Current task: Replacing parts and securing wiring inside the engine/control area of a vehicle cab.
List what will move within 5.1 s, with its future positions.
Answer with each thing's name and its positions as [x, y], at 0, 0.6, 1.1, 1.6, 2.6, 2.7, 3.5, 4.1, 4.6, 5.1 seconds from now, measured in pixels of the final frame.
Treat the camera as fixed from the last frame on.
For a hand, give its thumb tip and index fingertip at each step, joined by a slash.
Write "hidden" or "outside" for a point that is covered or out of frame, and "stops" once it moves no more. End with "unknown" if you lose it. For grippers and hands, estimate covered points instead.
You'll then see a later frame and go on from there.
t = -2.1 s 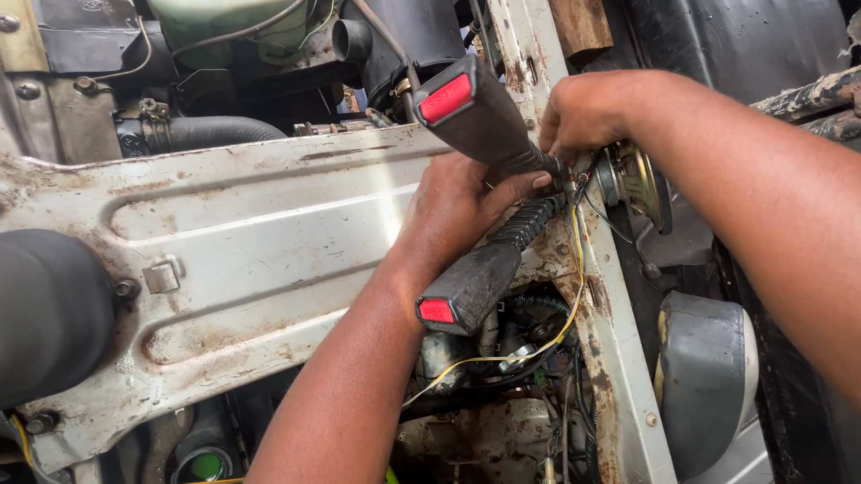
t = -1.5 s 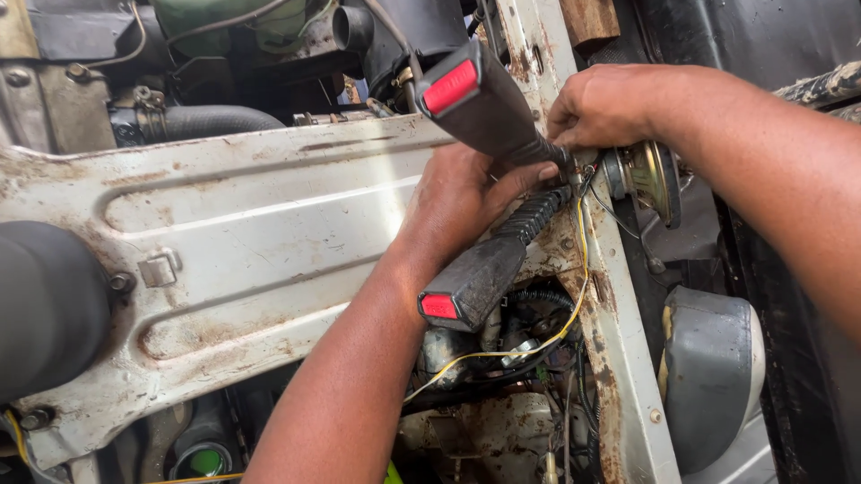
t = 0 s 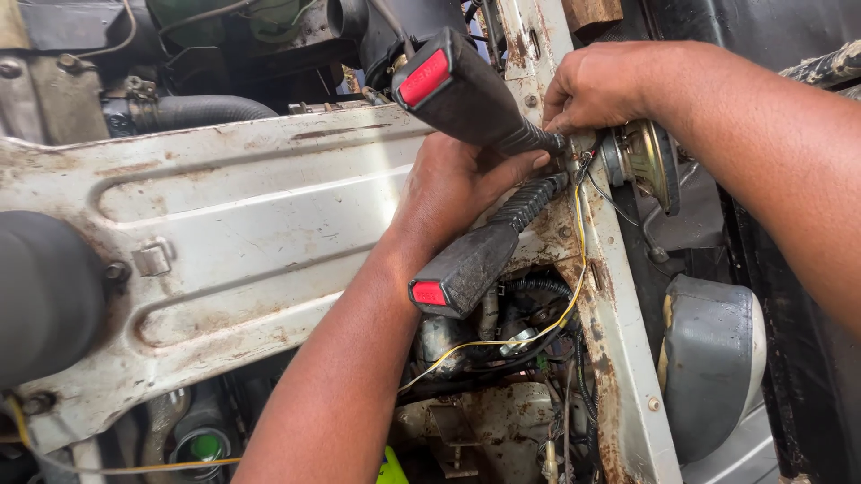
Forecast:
black seat belt buckle with red button: [464, 95] [572, 62] [572, 62] [572, 62] [572, 62] [572, 62] [594, 102] [591, 98] stops
long steel socket: hidden hidden outside outside [734, 99] [720, 99] [672, 125] [660, 124] [658, 125] [667, 124]
left hand: [541, 164]/[527, 142] [475, 168]/[464, 160] outside outside [575, 164]/[517, 102] [585, 168]/[535, 105] [655, 168]/[645, 148] stops
right hand: [559, 134]/[553, 120] [571, 315]/[627, 259] unknown

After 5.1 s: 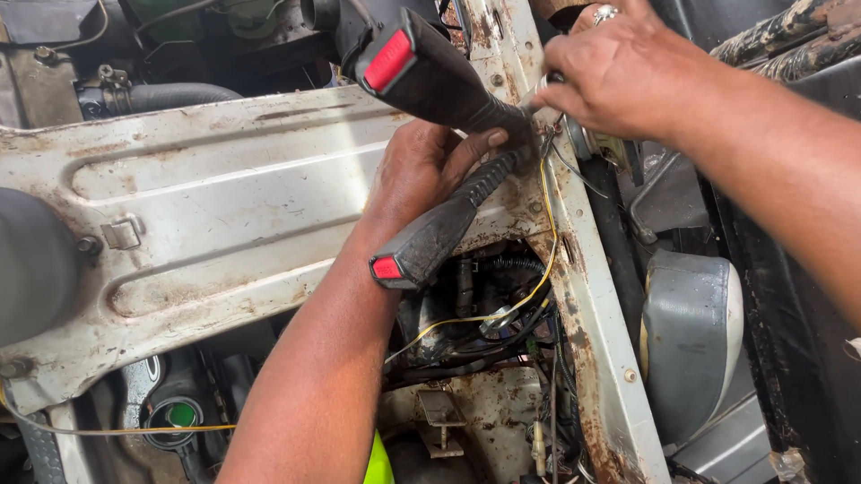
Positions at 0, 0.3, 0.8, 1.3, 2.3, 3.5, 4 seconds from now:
black seat belt buckle with red button: [425, 75] [421, 70] [418, 73] [418, 77] [426, 77] [432, 84] [479, 111]
black seat belt buckle with red button: [425, 243] [425, 243] [425, 243] [425, 243] [425, 243] [425, 243] [437, 188]
long steel socket: [537, 100] [538, 99] [537, 102] [534, 101] [531, 108] hidden [538, 144]
left hand: [499, 139]/[498, 119] [497, 139]/[494, 123] [496, 141]/[493, 123] [496, 143]/[492, 123] [498, 143]/[493, 122] [486, 141]/[468, 145] [473, 201]/[462, 156]
right hand: [541, 104]/[555, 77] [536, 100]/[555, 73] [530, 107]/[545, 73] [523, 100]/[542, 64] [525, 98]/[556, 81] unknown

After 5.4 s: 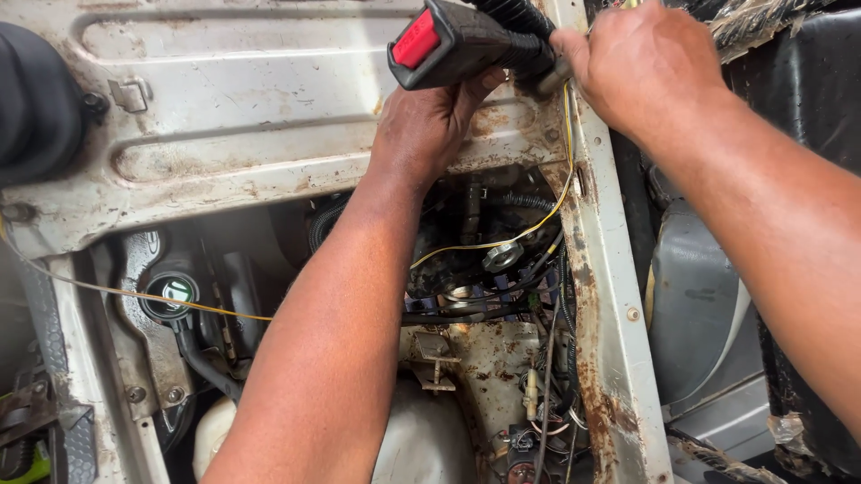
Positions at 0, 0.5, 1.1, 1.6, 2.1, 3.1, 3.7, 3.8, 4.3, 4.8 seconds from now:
black seat belt buckle with red button: [455, 44] [459, 39] [461, 41] [451, 41] hidden hidden [509, 56] stops
long steel socket: [554, 78] [560, 77] [562, 76] [554, 80] [424, 251] outside outside outside outside [700, 169]
chrome ratchet wrench: hidden hidden hidden hidden outside outside outside outside outside [748, 284]
left hand: [502, 73]/[496, 51] [503, 72]/[497, 49] [505, 71]/[497, 49] [496, 72]/[490, 46] [365, 317]/[296, 242] outside outside outside outside [499, 160]/[475, 90]
right hand: [555, 51]/[616, 54] [570, 65]/[605, 45] [570, 73]/[592, 34] [559, 65]/[597, 39] unknown

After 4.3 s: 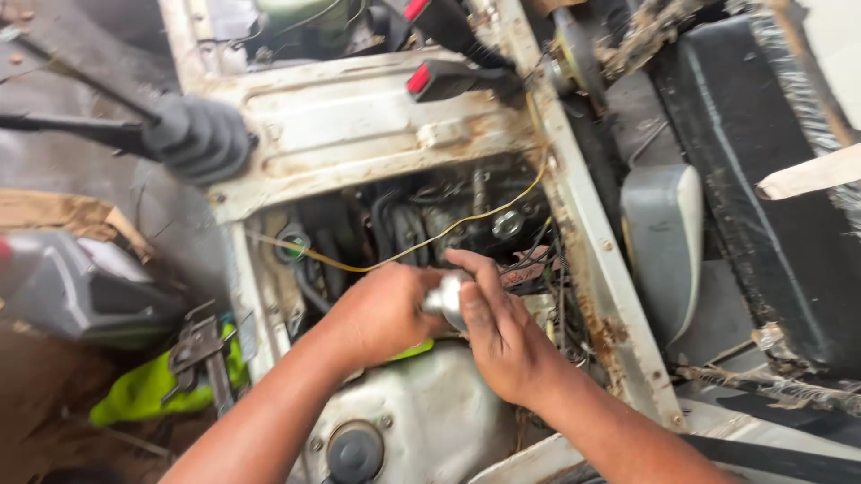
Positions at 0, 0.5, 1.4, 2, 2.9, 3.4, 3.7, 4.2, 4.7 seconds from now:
black seat belt buckle with red button: [443, 81] [443, 81] [443, 81] [443, 81] [426, 88] stops
long steel socket: [433, 298] [523, 104] [508, 87] [505, 83] hidden hidden hidden [501, 93] [500, 92]
chrome ratchet wrench: [457, 304] [575, 165] [537, 66] [527, 142] [495, 132] [507, 149] [521, 154] [557, 140] [550, 138]
left hand: [442, 326]/[445, 299] [428, 131]/[409, 96] [436, 124]/[392, 72] [435, 123]/[395, 74] [427, 128]/[393, 82] [425, 132]/[394, 86] stops
right hand: [473, 290]/[449, 258] [580, 112]/[559, 94] [510, 77]/[527, 53] [526, 50]/[521, 74] [540, 43]/[525, 66] [535, 52]/[519, 76] [523, 57]/[511, 84] [525, 58]/[520, 94] [530, 64]/[518, 80]

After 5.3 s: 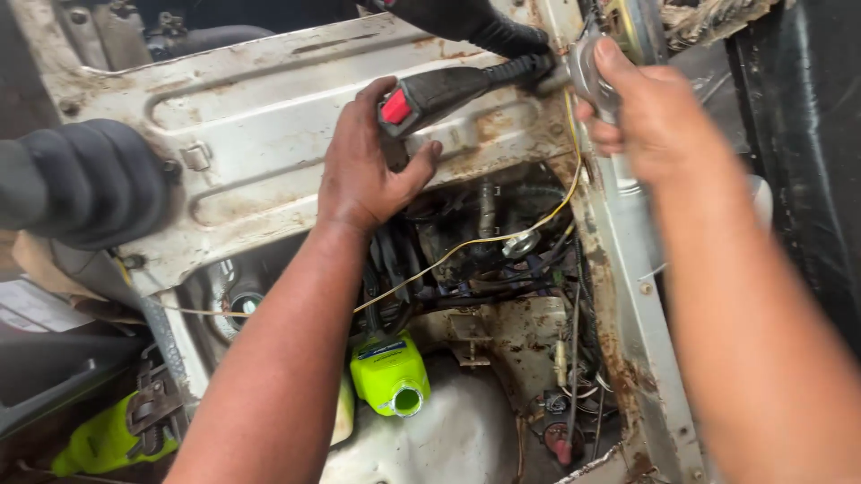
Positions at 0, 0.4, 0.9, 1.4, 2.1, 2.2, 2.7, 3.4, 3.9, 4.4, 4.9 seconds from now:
black seat belt buckle with red button: [444, 13] [444, 13] [444, 13] [444, 13] [444, 13] [444, 13] [444, 13] [444, 13] [444, 13] [444, 13] outside
black seat belt buckle with red button: [435, 95] [425, 93] [433, 94] [447, 91] [460, 64] stops
chrome ratchet wrench: [616, 155] [503, 129] [635, 155] [517, 145] [637, 141] [636, 139] [647, 135] [537, 108] [631, 134] [589, 140] [640, 69]
left hand: [429, 144]/[382, 75] [427, 143]/[378, 75] [429, 143]/[383, 72] [430, 144]/[385, 73] [409, 137]/[389, 100] [482, 144]/[465, 111] [602, 33]/[550, 17] [595, 19]/outside [608, 14]/[558, 26] [598, 26]/[568, 16] outside
right hand: [617, 31]/[590, 58] [615, 15]/[577, 35] [596, 62]/[587, 98] [612, 22]/[567, 55] [592, 32]/[581, 83] [591, 31]/[578, 84] [604, 89]/[588, 101] [526, 113]/[505, 116] [632, 158]/[617, 152] [595, 161]/[583, 152] [643, 89]/[619, 82]

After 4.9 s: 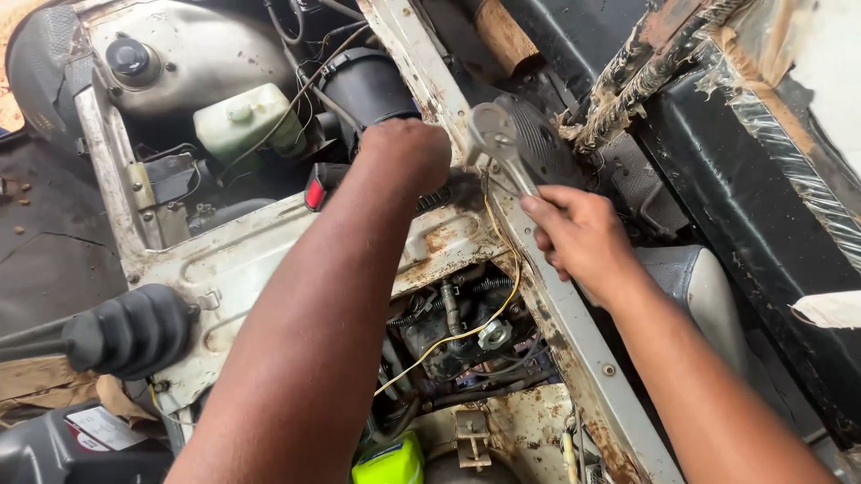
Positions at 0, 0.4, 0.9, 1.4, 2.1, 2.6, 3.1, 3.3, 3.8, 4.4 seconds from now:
chrome ratchet wrench: [527, 191] [521, 180] [513, 200] [533, 206] [436, 210] [478, 217] [527, 214] [436, 216] [420, 214] [505, 223]
left hand: [426, 159]/[427, 155] [475, 118]/[462, 134] [481, 124]/[461, 141] [483, 123]/[456, 135] [479, 123]/[464, 124] [480, 122]/[461, 121] [480, 127]/[455, 121] [485, 129]/[456, 127] [479, 130]/[456, 130] [477, 134]/[442, 132]
right hand: [528, 206]/[521, 201] [517, 194]/[521, 189] [498, 218]/[510, 228] [536, 223]/[547, 212] [428, 246]/[429, 244] [459, 257]/[470, 262] [500, 250]/[510, 245] [426, 259]/[431, 250] [406, 259]/[416, 229] [473, 251]/[486, 234]

